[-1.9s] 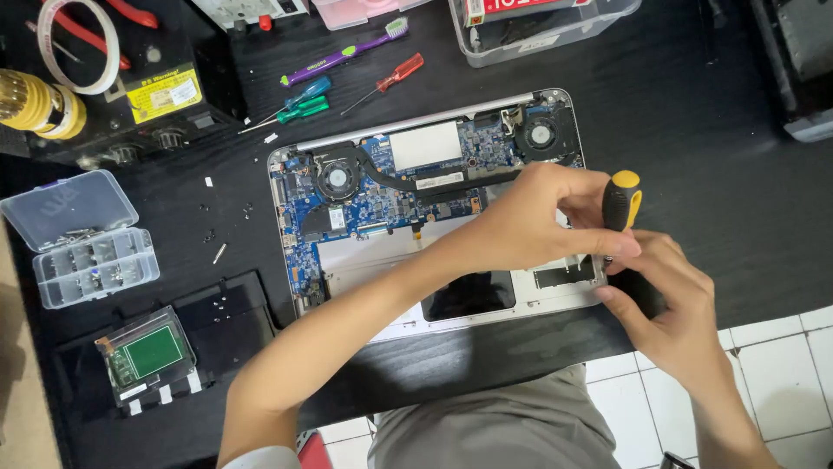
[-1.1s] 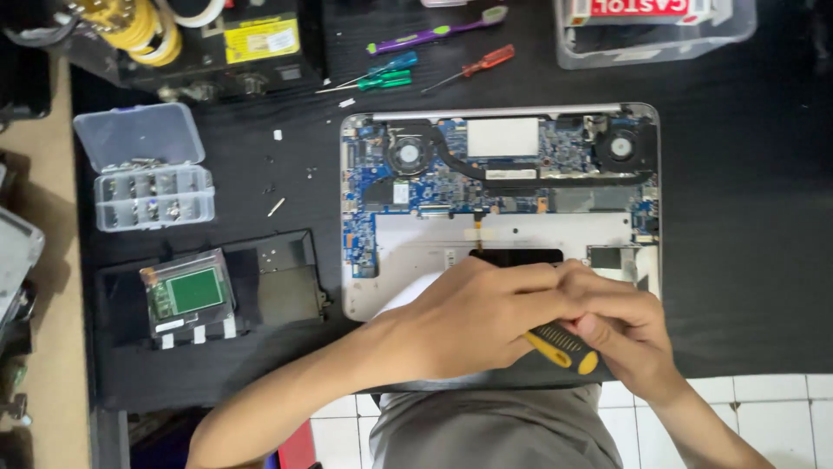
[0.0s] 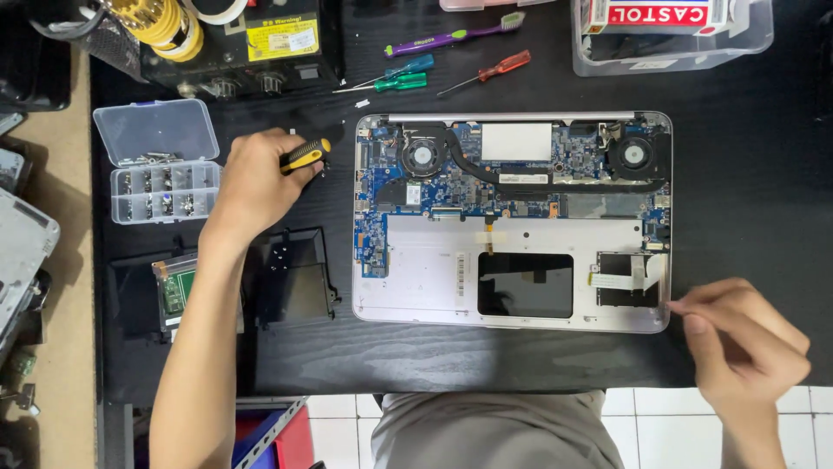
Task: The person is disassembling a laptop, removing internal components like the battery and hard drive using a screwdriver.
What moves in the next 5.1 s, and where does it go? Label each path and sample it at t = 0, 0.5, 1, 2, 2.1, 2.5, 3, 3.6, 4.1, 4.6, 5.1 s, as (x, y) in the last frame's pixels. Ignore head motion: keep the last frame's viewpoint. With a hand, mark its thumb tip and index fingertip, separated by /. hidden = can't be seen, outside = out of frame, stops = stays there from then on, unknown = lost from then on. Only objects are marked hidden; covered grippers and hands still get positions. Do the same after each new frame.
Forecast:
yellow and black screwdriver: (294, 160) (269, 138) (542, 305) (592, 284) (594, 275) (560, 238) (448, 185) (482, 301) (440, 184) (495, 200) (468, 176)
black card reader module with white ribbon cable: (629, 279) (629, 279) (629, 279) (664, 300) (674, 303) (652, 276) (568, 201) (596, 223) (571, 196) (608, 195) (589, 172)
left hand: (316, 166)/(313, 169) (303, 141)/(298, 153) (514, 294)/(538, 287) (581, 283)/(594, 273) (630, 294)/(621, 279) (620, 299)/(628, 275) (527, 212)/(526, 190) (533, 218)/(549, 232) (532, 199)/(517, 160) (551, 232)/(555, 227) (539, 210)/(542, 209)
right hand: (690, 308)/(683, 316) (701, 294)/(686, 295) (668, 289)/(677, 270) (698, 281)/(694, 281) (711, 277)/(707, 279) (641, 258)/(674, 246) (595, 230)/(602, 230) (633, 198)/(634, 207) (593, 216)/(584, 194) (631, 170)/(646, 142) (597, 187)/(607, 153)

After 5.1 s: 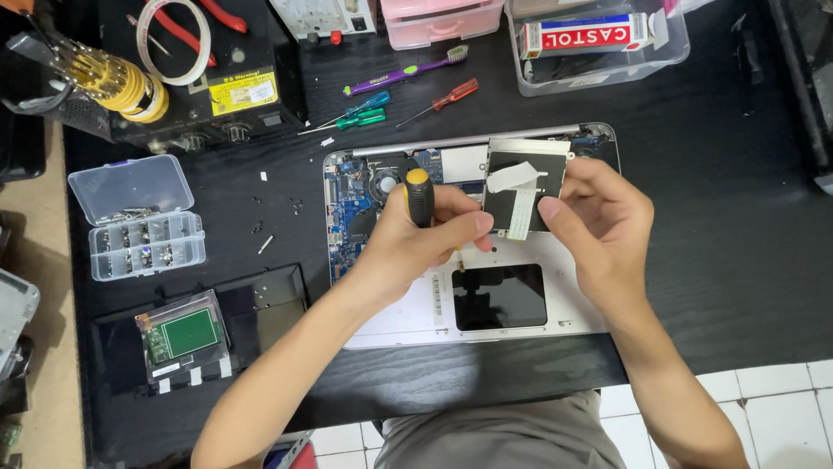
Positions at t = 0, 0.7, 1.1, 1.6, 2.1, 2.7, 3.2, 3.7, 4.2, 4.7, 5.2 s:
yellow and black screwdriver: (420, 202) (403, 187) (410, 195) (430, 228) (416, 219) (431, 254) (448, 274) (436, 251) (423, 232) (412, 239) (411, 247)
black card reader module with white ribbon cable: (525, 188) (499, 213) (506, 222) (525, 246) (516, 242) (529, 240) (529, 243) (503, 263) (535, 247) (531, 271) (509, 275)
left hand: (488, 227)/(492, 225) (475, 210)/(477, 187) (480, 228)/(484, 206) (500, 271)/(499, 258) (491, 259)/(492, 246) (506, 260)/(467, 266) (509, 264)/(462, 270) (505, 248)/(478, 256) (495, 250)/(481, 211) (489, 264)/(492, 264) (477, 247)/(488, 240)
right hand: (541, 199)/(545, 167) (571, 211)/(549, 161) (531, 222)/(519, 226) (553, 228)/(525, 243) (544, 272)/(506, 243) (538, 263)/(527, 261) (536, 269)/(528, 262) (540, 216)/(530, 246) (541, 291)/(546, 268) (510, 327)/(526, 333) (485, 354)/(554, 338)

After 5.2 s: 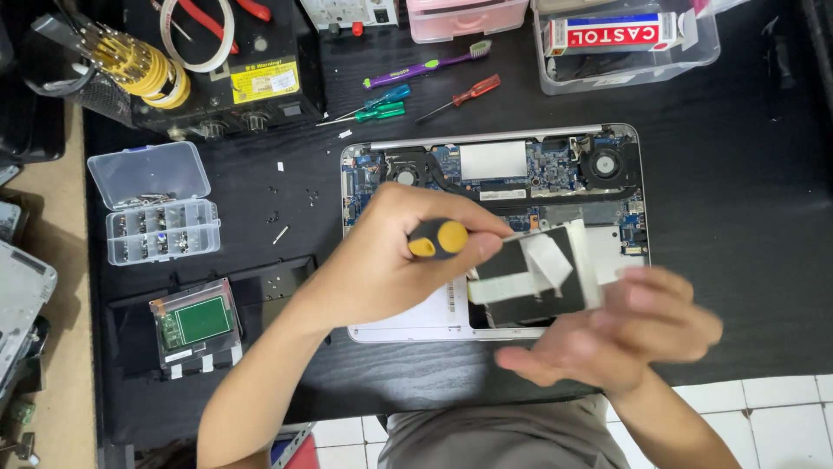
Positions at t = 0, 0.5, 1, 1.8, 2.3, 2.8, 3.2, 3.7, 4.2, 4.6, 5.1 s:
yellow and black screwdriver: (433, 241) (421, 234) (421, 234) (422, 230) (451, 283) (442, 287) (445, 261) (356, 257) (80, 339) (106, 344) outside
black card reader module with white ribbon cable: (534, 274) (505, 267) (504, 270) (507, 265) (520, 265) (518, 267) (518, 248) (450, 269) (165, 310) (171, 333) (188, 318)
left hand: (501, 244)/(512, 237) (487, 230)/(497, 233) (483, 230)/(493, 233) (490, 233)/(496, 234) (485, 239)/(498, 232) (484, 241)/(500, 241) (487, 243)/(497, 226) (418, 276)/(410, 244) (134, 314)/(136, 312) (145, 330)/(133, 333) outside
right hand: (503, 352)/(577, 339) (495, 306)/(556, 221) (507, 307)/(559, 226) (511, 299)/(563, 223) (505, 297)/(519, 256) (572, 297)/(559, 272) (571, 252)/(583, 219) (486, 262)/(468, 252) (432, 383)/(417, 371) (427, 384)/(416, 391) (477, 339)/(465, 348)

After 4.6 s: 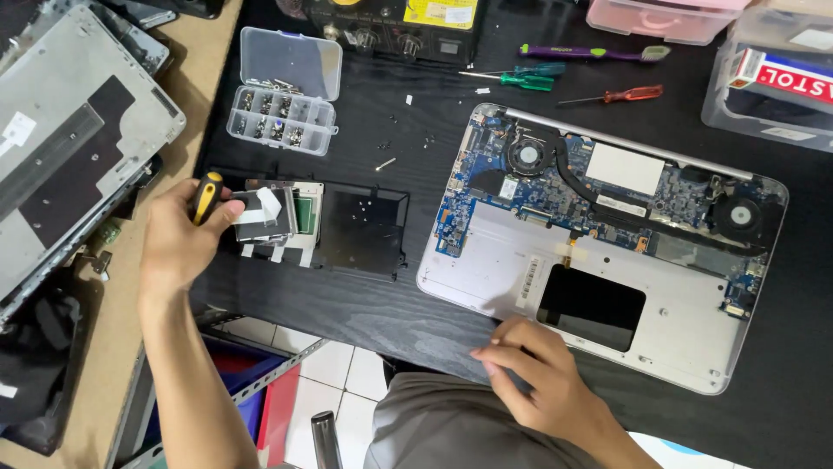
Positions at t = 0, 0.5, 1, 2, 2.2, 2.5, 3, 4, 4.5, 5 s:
yellow and black screwdriver: (204, 201) (116, 145) (584, 305) (643, 375) (682, 399) (700, 405) (706, 396) (628, 328) (589, 78) (534, 154)
left hand: (239, 202)/(227, 201) (69, 150)/(93, 127) (616, 323)/(629, 313) (642, 364)/(650, 380) (692, 392)/(687, 405) (716, 402)/(702, 408) (724, 390)/(706, 397) (636, 326)/(663, 331) (633, 86)/(621, 98) (553, 201)/(553, 158)
right hand: (485, 354)/(475, 355) (558, 332)/(545, 334) (772, 184)/(792, 149) (801, 183)/(798, 156) (793, 182)/(792, 155) (798, 182)/(794, 153) (797, 180)/(791, 152) (754, 187)/(770, 156) (756, 188)/(774, 158) (796, 224)/(798, 203)

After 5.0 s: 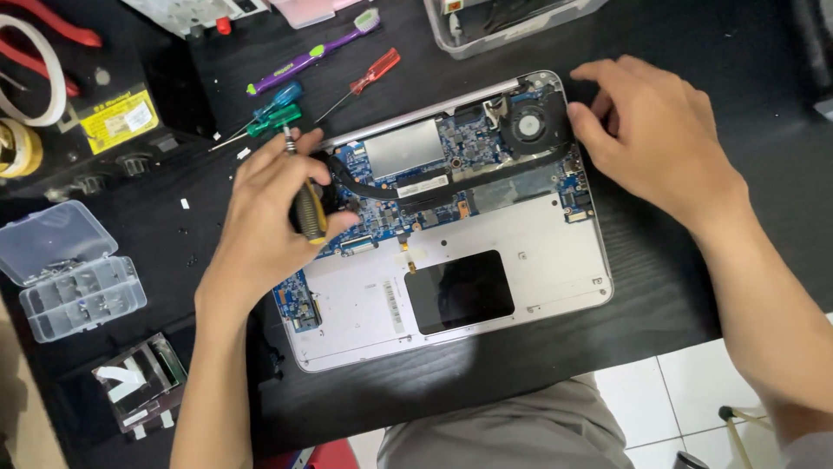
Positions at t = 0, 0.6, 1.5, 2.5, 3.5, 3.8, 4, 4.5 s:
yellow and black screwdriver: (305, 198) (317, 197) (343, 202) (369, 221) (361, 209) (362, 212) (360, 209) (352, 205)
left hand: (357, 225)/(327, 189) (363, 261)/(326, 195) (386, 198)/(373, 206) (382, 213)/(378, 210) (399, 210)/(390, 193) (400, 224)/(391, 219) (397, 210)/(369, 211) (411, 217)/(351, 204)
right hand: (577, 108)/(573, 83) (523, 229)/(562, 119) (514, 229)/(562, 121) (363, 249)/(371, 202) (379, 188)/(322, 203) (428, 188)/(333, 208) (341, 222)/(339, 199) (361, 194)/(350, 199)

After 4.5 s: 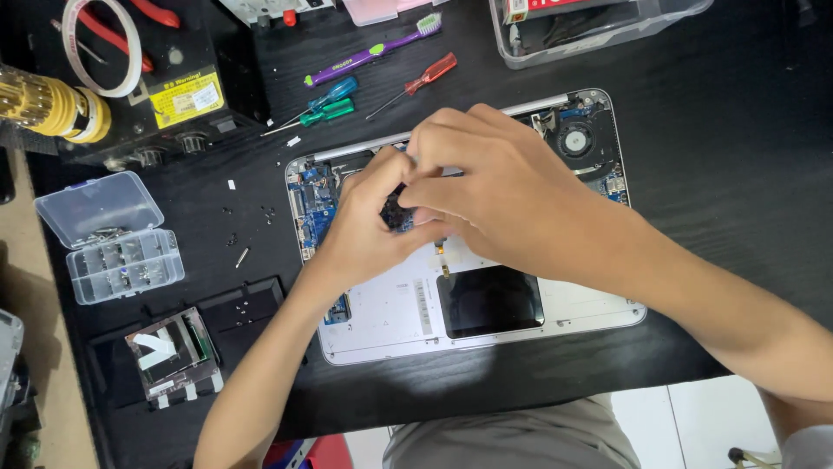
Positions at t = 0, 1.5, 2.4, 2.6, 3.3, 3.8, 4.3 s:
yellow and black screwdriver: (406, 205) (416, 206) (416, 216) (412, 217) (433, 194) (468, 169) (469, 171)
left hand: (459, 222)/(403, 203) (448, 216)/(450, 184) (453, 221)/(408, 215) (445, 220)/(444, 213) (419, 208)/(425, 200) (424, 206)/(427, 232) (425, 203)/(429, 231)
right hand: (417, 194)/(410, 199) (417, 202)/(404, 192) (450, 193)/(425, 210) (477, 195)/(426, 213) (444, 193)/(444, 182) (471, 160)/(460, 153) (474, 164)/(460, 156)

